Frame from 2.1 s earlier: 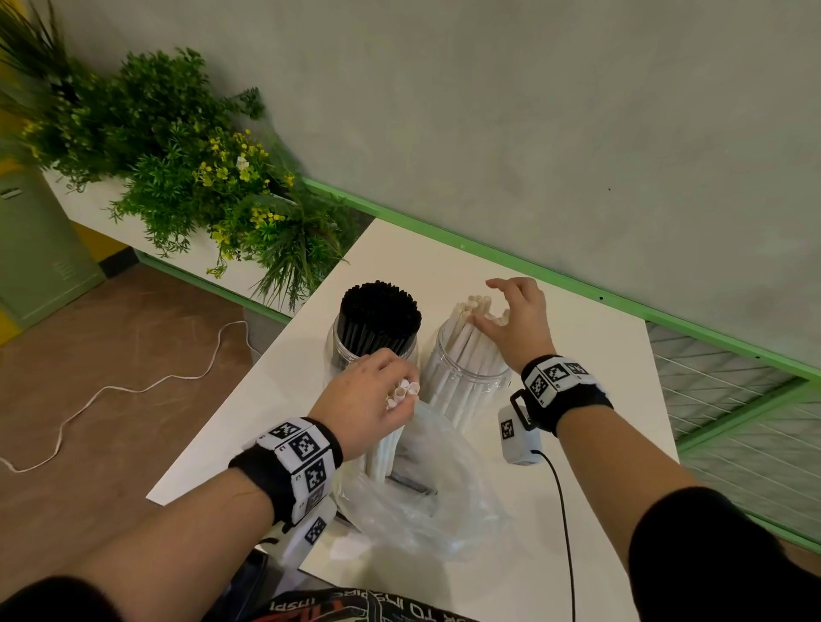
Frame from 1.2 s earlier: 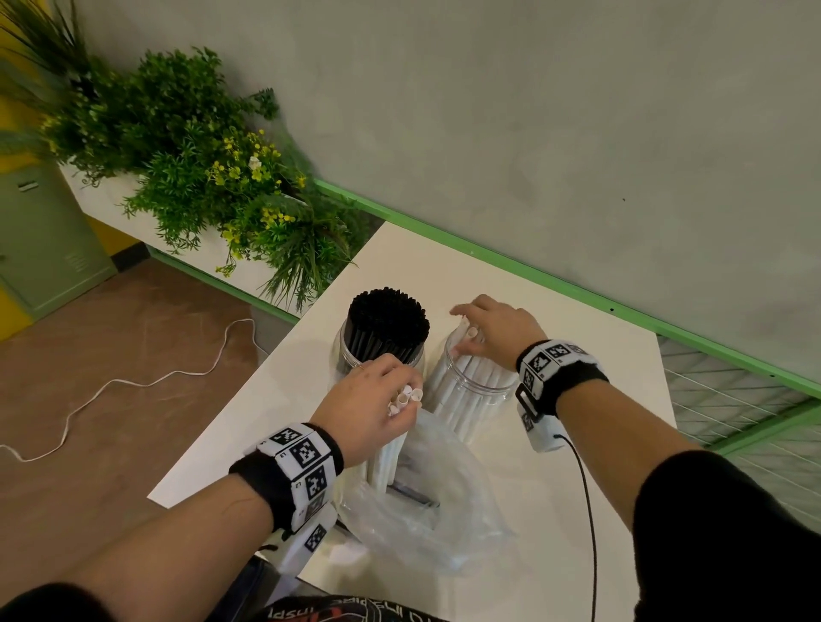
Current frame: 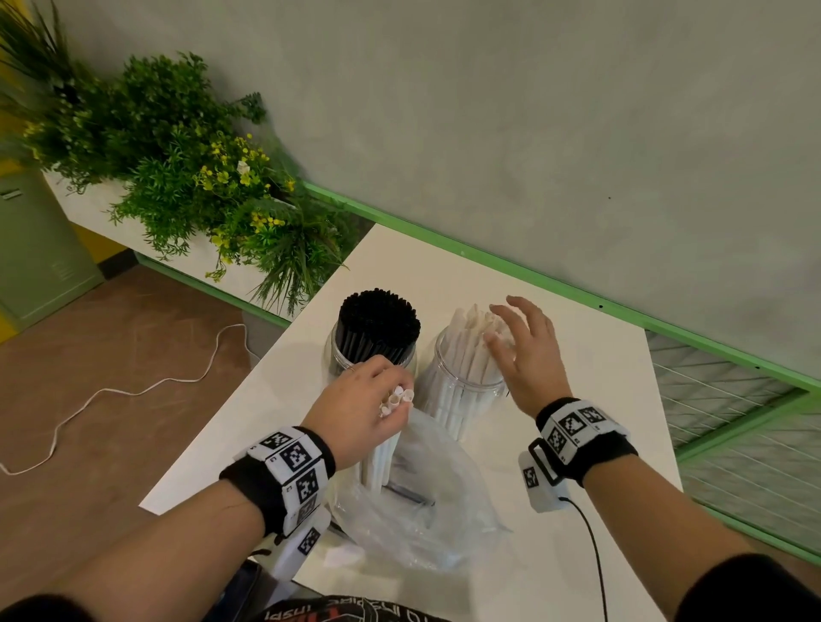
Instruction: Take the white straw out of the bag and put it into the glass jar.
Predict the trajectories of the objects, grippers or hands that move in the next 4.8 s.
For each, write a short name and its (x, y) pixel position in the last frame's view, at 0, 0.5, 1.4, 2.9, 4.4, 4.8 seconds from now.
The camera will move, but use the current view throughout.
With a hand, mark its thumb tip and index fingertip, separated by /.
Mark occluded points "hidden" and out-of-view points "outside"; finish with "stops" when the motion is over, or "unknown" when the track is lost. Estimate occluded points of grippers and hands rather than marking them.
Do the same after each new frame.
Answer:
bunch of white wrapped straws: (384, 439) (382, 439) (382, 438) (382, 444) (367, 444) (375, 440)
bunch of white wrapped straws: hidden hidden hidden hidden (423, 421) (509, 342)
left hand: (406, 403)/(409, 397) (405, 404)/(406, 398) (405, 402)/(407, 395) (406, 410)/(406, 403) (387, 398)/(406, 373) (386, 391)/(407, 383)
right hand: (489, 334)/(494, 308) (493, 328)/(503, 308) (440, 330)/(497, 284) (459, 308)/(456, 284) (411, 412)/(417, 389) (512, 305)/(510, 296)

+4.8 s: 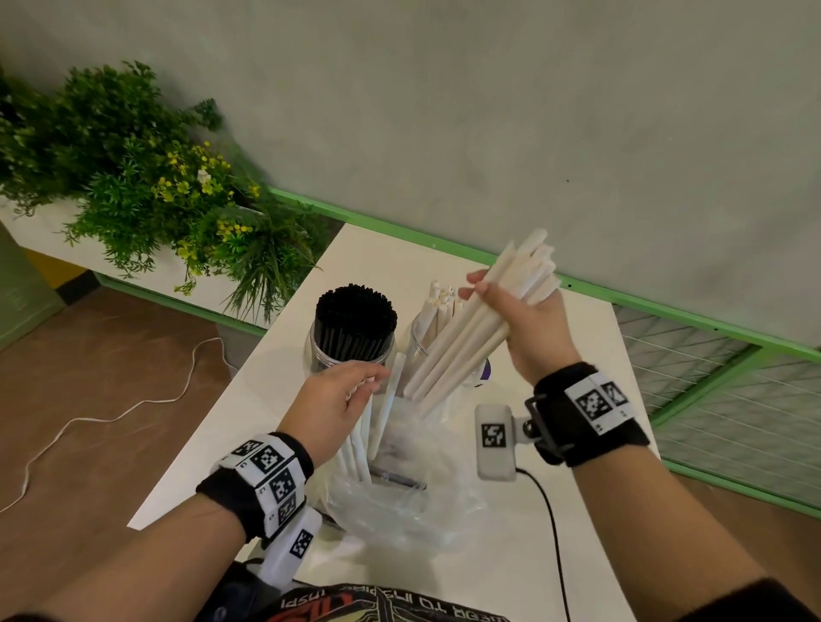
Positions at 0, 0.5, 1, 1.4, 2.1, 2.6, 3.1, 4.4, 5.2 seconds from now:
bunch of white wrapped straws: (362, 430) (362, 430) (358, 425) (367, 413) (509, 284) (480, 288) (472, 299) (463, 337) (455, 335)
bunch of white wrapped straws: (481, 321) (468, 296) (452, 337) (452, 337) hidden hidden hidden hidden hidden
left hand: (369, 382)/(388, 372) (371, 382)/(390, 374) (372, 377)/(367, 352) (367, 365)/(368, 340) (435, 388)/(445, 349) (439, 372)/(438, 349) (483, 348)/(408, 298) (462, 311)/(454, 265) (438, 305)/(424, 290)
right hand: (481, 285)/(478, 277) (457, 265)/(469, 252) (372, 412)/(406, 338) (340, 421)/(363, 370) (508, 243)/(512, 248) (458, 265)/(473, 270) (473, 341)/(481, 298) (452, 337)/(480, 286) (443, 339)/(475, 292)

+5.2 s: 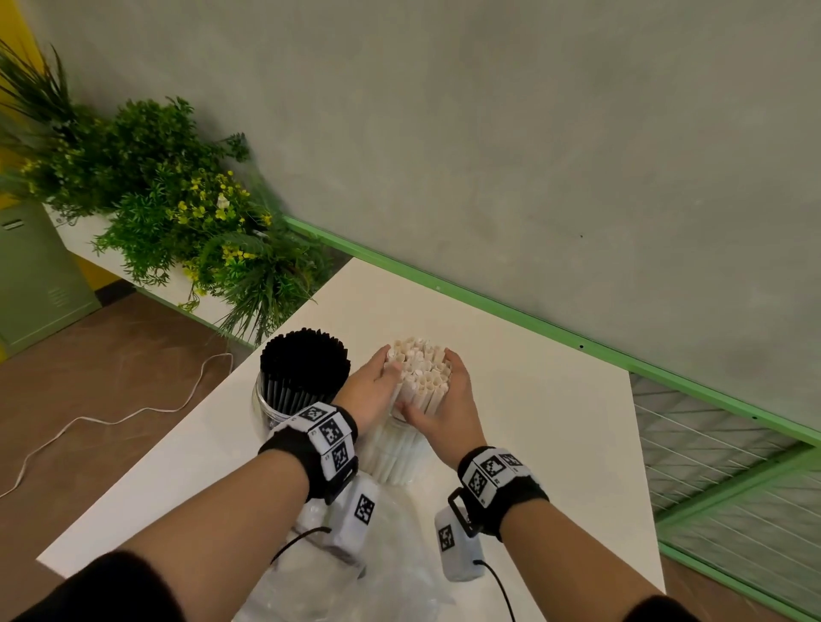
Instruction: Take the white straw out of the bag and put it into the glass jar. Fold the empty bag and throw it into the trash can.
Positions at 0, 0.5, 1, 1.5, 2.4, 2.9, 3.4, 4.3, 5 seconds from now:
bunch of white wrapped straws: (410, 398) (403, 417) stops
clear plastic bag: (359, 564) (359, 564) (359, 564) (359, 564) (335, 548) (385, 545) (417, 532) (550, 494) (554, 524)
left hand: (397, 361)/(391, 341) (403, 363)/(389, 335) (385, 396)/(376, 355) (262, 471)/(264, 459) (229, 480)/(204, 478) (279, 467)/(279, 497) (381, 613)/(390, 454) (382, 435)/(378, 381) (382, 404)/(402, 397)
right hand: (399, 400)/(447, 350) (427, 396)/(444, 349) (412, 407)/(418, 358) (416, 481)/(423, 476) (477, 592)/(478, 583) (530, 540)/(533, 505) (470, 480)/(464, 494) (718, 440)/(705, 455) outside/(769, 491)

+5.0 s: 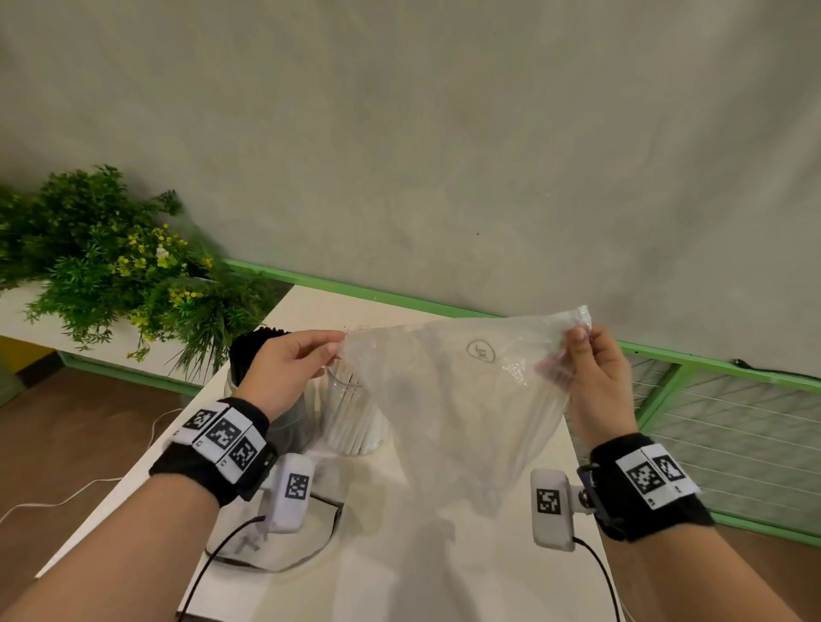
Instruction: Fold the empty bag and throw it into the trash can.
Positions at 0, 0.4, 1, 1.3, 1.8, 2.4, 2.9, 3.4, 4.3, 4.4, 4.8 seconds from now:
clear plastic bag: (459, 398) (458, 396) (479, 400) (439, 405) (361, 382) (384, 384) (394, 365) (389, 358) (377, 393) (387, 387) (426, 414)
left hand: (331, 345)/(343, 335) (330, 352)/(339, 344) (452, 392)/(434, 299) (397, 310)/(402, 314) (247, 305)/(236, 284) (372, 304)/(378, 300) (265, 270)/(292, 285) (301, 322)/(297, 323) (304, 388)/(288, 353) (338, 415)/(326, 340) (355, 380)/(358, 375)
right hand: (579, 330)/(563, 333) (574, 326)/(564, 331) (522, 326)/(513, 333) (454, 428)/(473, 386) (493, 378)/(488, 381) (469, 357)/(470, 339) (522, 325)/(527, 306) (495, 347)/(490, 350) (477, 378)/(487, 382) (478, 370)/(486, 371) (475, 405)/(489, 408)

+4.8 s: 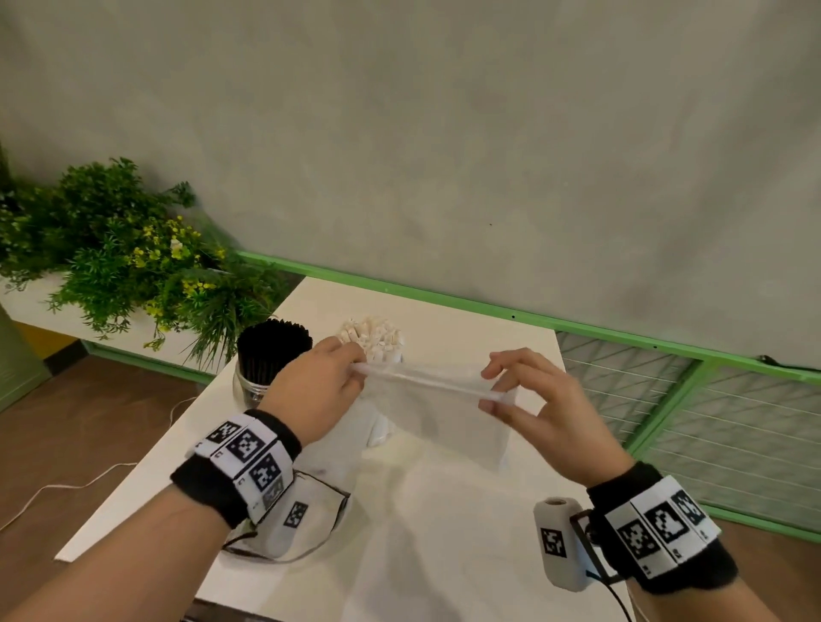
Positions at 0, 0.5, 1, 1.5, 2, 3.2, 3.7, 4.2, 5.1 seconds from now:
clear plastic bag: (430, 410) (397, 457) (414, 447) (360, 416) (332, 371) hidden outside stops
frosted bag with black zipper: (298, 513) (298, 513) (298, 513) (298, 513) (298, 513) (298, 513) (298, 513) (298, 513) (249, 459)
left hand: (359, 373)/(363, 369) (394, 398)/(419, 388) (423, 505)/(429, 415) (361, 431)/(339, 422) (292, 399)/(285, 365) unknown
right hand: (480, 403)/(495, 405) (375, 515)/(421, 385) (388, 481)/(395, 464) (366, 441)/(402, 391) (302, 365)/(346, 351) unknown

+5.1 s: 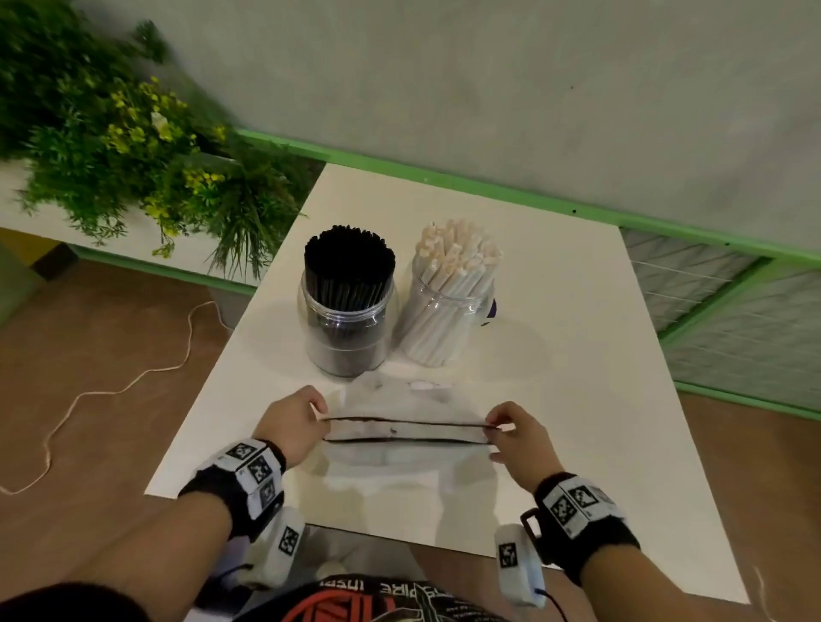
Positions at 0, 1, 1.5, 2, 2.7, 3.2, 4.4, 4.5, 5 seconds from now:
frosted bag with black zipper: (405, 430) (478, 413) (457, 401) (457, 432) (445, 450) (432, 465) (412, 432) (412, 431) (412, 408)
left hand: (326, 423)/(324, 416) (407, 414)/(398, 422) (318, 358)/(327, 375) (455, 495)/(425, 521) (337, 512)/(338, 507) (323, 534)/(363, 443) (341, 484)/(353, 426) (340, 485)/(354, 424) (409, 393)/(399, 410)
right hand: (491, 434)/(488, 429) (541, 341)/(548, 344) (618, 348)/(616, 341) (523, 489)/(549, 447) (534, 554)/(529, 473) (524, 474)/(527, 479) (467, 428)/(441, 386) (462, 429)/(429, 380) (411, 394)/(397, 380)

